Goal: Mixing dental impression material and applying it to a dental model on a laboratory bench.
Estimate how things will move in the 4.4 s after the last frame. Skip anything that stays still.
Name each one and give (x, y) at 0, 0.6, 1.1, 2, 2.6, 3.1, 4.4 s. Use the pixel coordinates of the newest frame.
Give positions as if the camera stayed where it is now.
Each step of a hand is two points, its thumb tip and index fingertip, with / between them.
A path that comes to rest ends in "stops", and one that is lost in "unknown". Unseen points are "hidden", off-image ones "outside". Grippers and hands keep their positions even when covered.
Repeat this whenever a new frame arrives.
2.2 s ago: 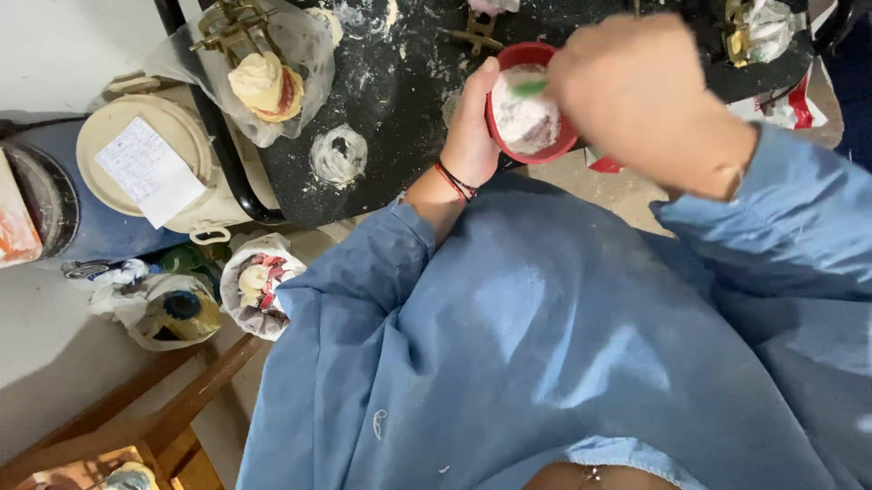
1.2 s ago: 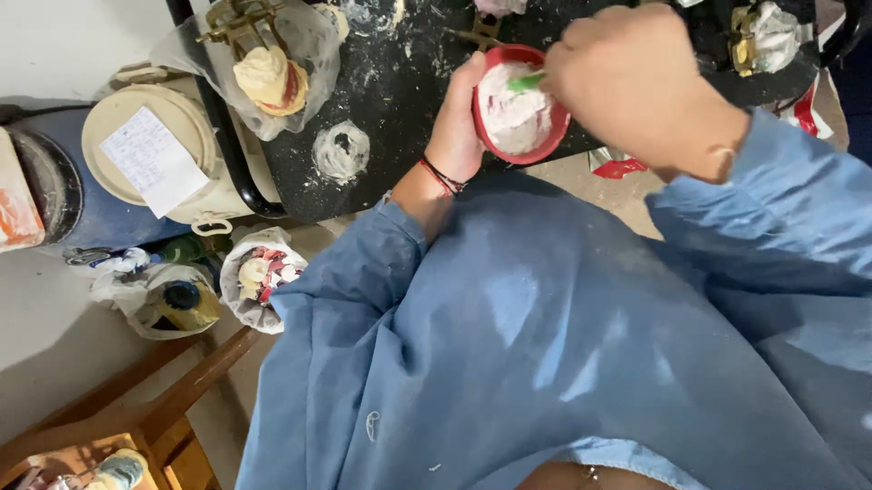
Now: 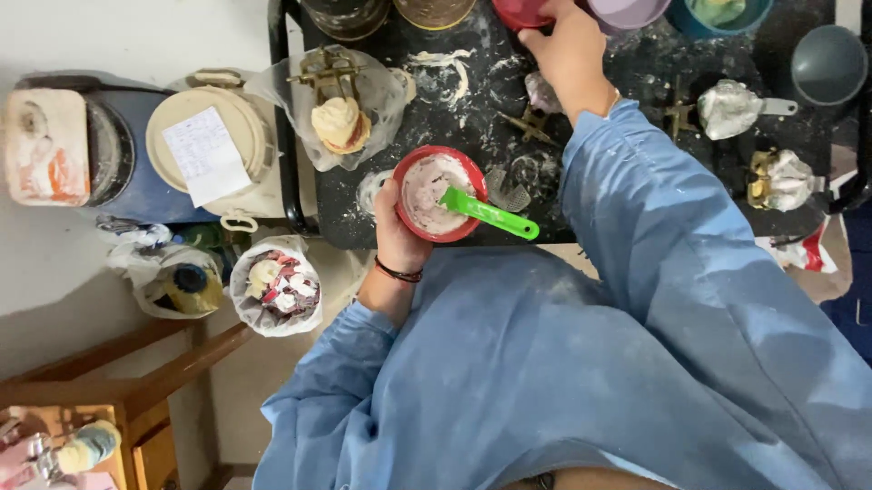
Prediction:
red rubber mixing bowl: (439, 193) (489, 179) (527, 187) (521, 181) (461, 185) (431, 186) (549, 175)
green plastic spatula: (489, 214) (539, 208) (573, 223) (567, 216) (512, 213) (483, 205) (571, 206)
red water bowl: (525, 8) (588, 101) (629, 136) (636, 130) (525, 37) hidden hidden
left hand: (389, 181)/(426, 158) (442, 157)/(472, 136) (492, 160)/(527, 139) (485, 157)/(518, 134) (416, 170)/(446, 146) (374, 172)/(401, 145) (529, 156)/(545, 129)
right hand: (525, 36)/(542, 6) (590, 151)/(624, 127) (623, 190)/(668, 176) (630, 182)/(674, 169) (542, 32)/(558, 20) (488, 70)/(501, 70) (593, 212)/(622, 235)

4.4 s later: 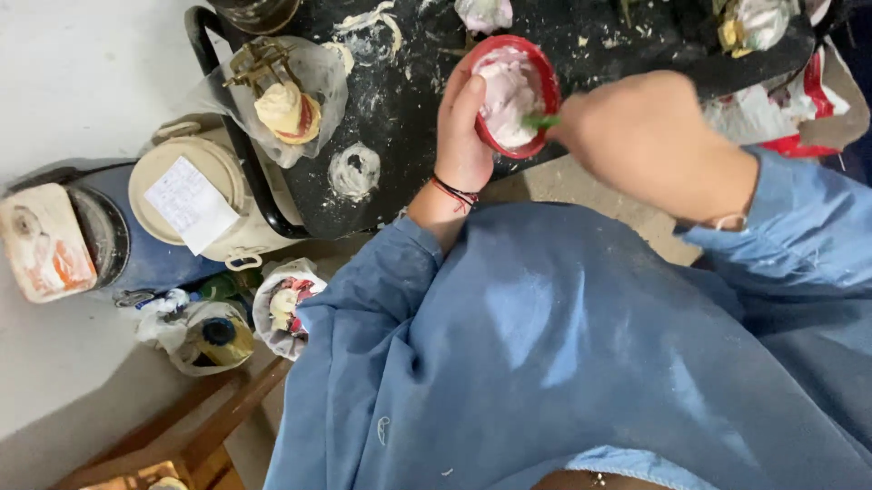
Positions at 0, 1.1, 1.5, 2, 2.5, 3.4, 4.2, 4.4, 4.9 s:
red rubber mixing bowl: (511, 95) (405, 150) (390, 140) (480, 118) (545, 123) (541, 117) (537, 121) (520, 127) (421, 157)
green plastic spatula: (545, 121) (460, 170) (443, 159) (532, 155) (592, 170) (588, 164) (583, 168) (566, 171) (476, 182)
red water bowl: hidden outside outside (586, 32) (651, 60) (647, 57) (646, 51) (593, 15) outside
left hand: (483, 80)/(492, 50) (353, 156)/(384, 123) (337, 146)/(370, 117) (430, 108)/(458, 76) (507, 106)/(533, 74) (503, 102)/(530, 72) (497, 107)/(519, 78) (477, 114)/(503, 85) (371, 152)/(395, 121)
right hand: (568, 118)/(606, 131) outside outside (600, 95)/(635, 60) (654, 122)/(701, 101) (654, 118)/(700, 92) (654, 102)/(695, 77) (608, 41)/(638, 32) outside

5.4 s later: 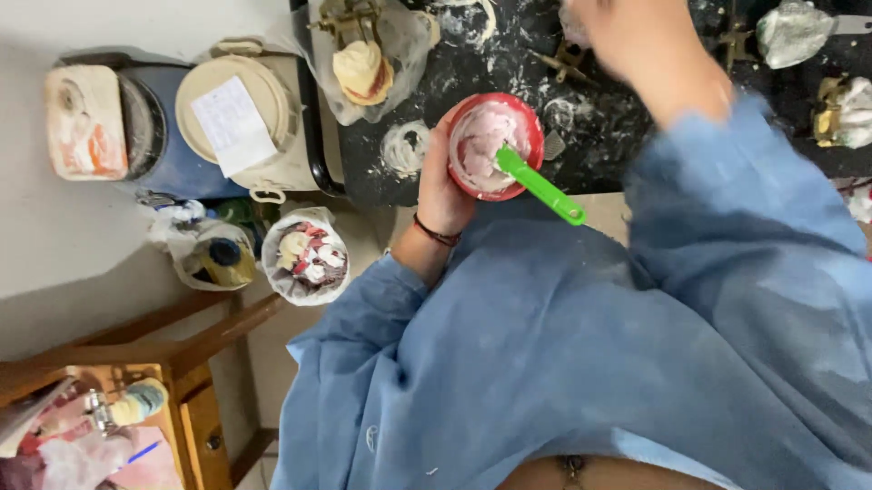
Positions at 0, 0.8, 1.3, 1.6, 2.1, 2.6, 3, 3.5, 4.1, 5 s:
red rubber mixing bowl: (493, 146) (661, 153) (684, 145) (677, 172) (676, 139) (681, 146) (638, 141) (642, 122) (649, 134) (669, 135)
green plastic spatula: (540, 185) (693, 166) (723, 156) (728, 122) (727, 145) (703, 154) (616, 208) (635, 164) (696, 126) (640, 183)
left hand: (433, 131)/(465, 103) (653, 135)/(675, 103) (686, 116)/(702, 96) (687, 114)/(689, 142) (673, 104)/(677, 100) (653, 117)/(674, 83) (626, 116)/(628, 73) (629, 115)/(623, 57) (649, 126)/(668, 88) (637, 145)/(638, 89)

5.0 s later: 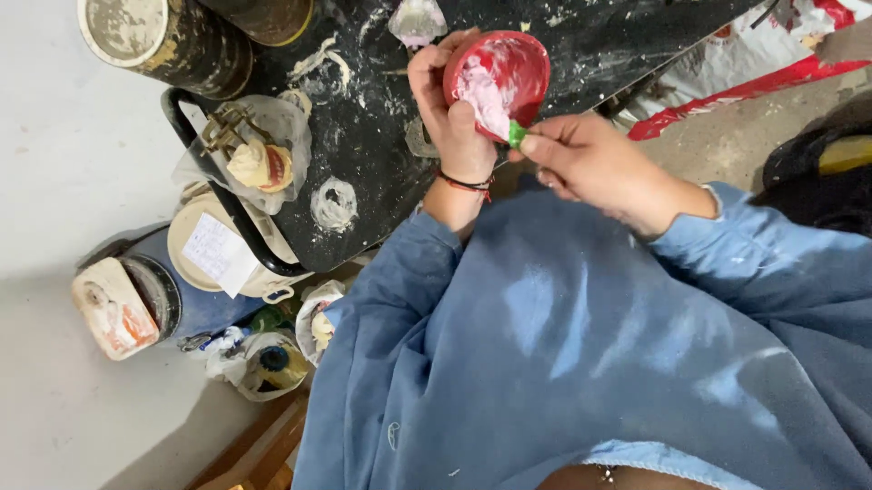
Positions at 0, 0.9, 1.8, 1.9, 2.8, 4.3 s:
red rubber mixing bowl: (497, 84) (487, 63) (527, 102) (526, 93) (478, 78) (526, 107)
green plastic spatula: (516, 133) (508, 109) (564, 35) (553, 32) (491, 111) (557, 43)
left hand: (471, 110)/(452, 62) (472, 77)/(446, 17) (506, 104)/(502, 36) (497, 79)/(499, 51) (453, 72)/(438, 36) (512, 107)/(504, 54)
right hand: (526, 138)/(519, 162) (530, 132)/(516, 86) (569, 21)/(555, 3) (568, 36)/(543, 16) (528, 140)/(507, 93) (571, 32)/(551, 13)

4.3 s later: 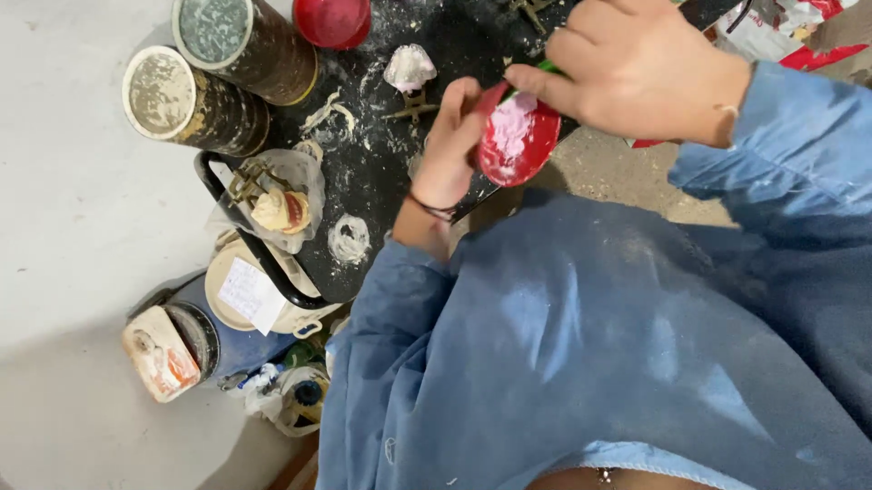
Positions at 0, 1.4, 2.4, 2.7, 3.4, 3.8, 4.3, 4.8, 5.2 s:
red rubber mixing bowl: (515, 132) (483, 106) (503, 99) (486, 103) (500, 102) (472, 110) (486, 111) (519, 109) (545, 112)
green plastic spatula: (531, 75) (516, 99) (530, 50) (528, 46) (547, 96) (606, 100) (610, 112) (550, 70) (553, 57)
left hand: (500, 134)/(490, 87) (456, 99)/(465, 56) (476, 135)/(453, 42) (475, 108)/(463, 56) (450, 99)/(472, 65) (432, 96)/(467, 71) (445, 95)/(478, 67) (510, 107)/(515, 62) (525, 92)/(525, 70)
right hand: (543, 64)/(522, 50) (525, 125)/(550, 116) (545, 22)/(547, 11) (564, 60)/(535, 42) (569, 89)/(547, 74) (630, 92)/(618, 82) (627, 122)/(633, 135) (588, 67)/(589, 52) (596, 55)/(581, 41)

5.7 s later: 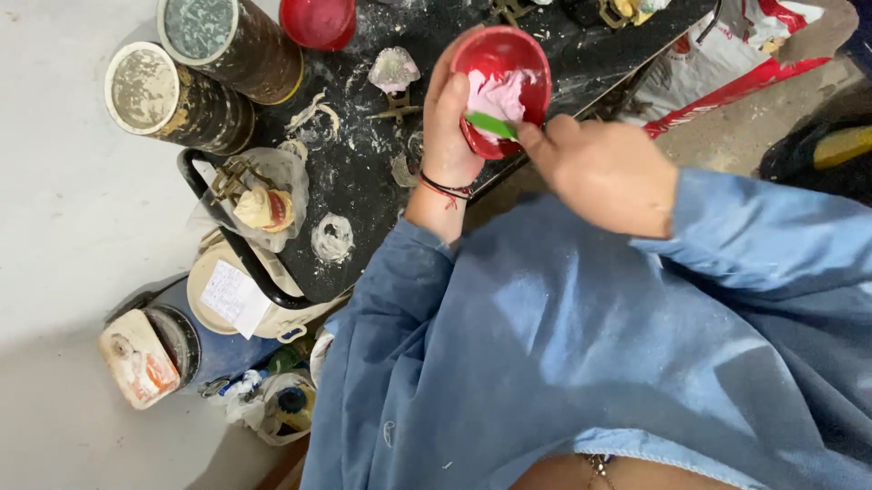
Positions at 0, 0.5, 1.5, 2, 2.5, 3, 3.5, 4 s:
red rubber mixing bowl: (500, 90) (498, 84) (492, 63) (500, 55) (496, 67) (506, 77) (525, 85) (515, 78)
green plastic spatula: (501, 128) (489, 118) (498, 75) (508, 67) (545, 6) (527, 147) (652, 77) (653, 68)
left hand: (466, 79)/(484, 34) (458, 78)/(476, 37) (467, 60)/(468, 22) (474, 38)/(470, 9) (492, 48)/(483, 10) (472, 91)/(470, 34) (470, 91)/(480, 71) (397, 174)/(383, 171)
right hand: (553, 147)/(526, 103) (529, 136)/(519, 105) (552, 90)/(530, 56) (574, 75)/(539, 40) outside (541, 160)/(536, 175) (657, 83)/(625, 94) (663, 71)/(636, 80)

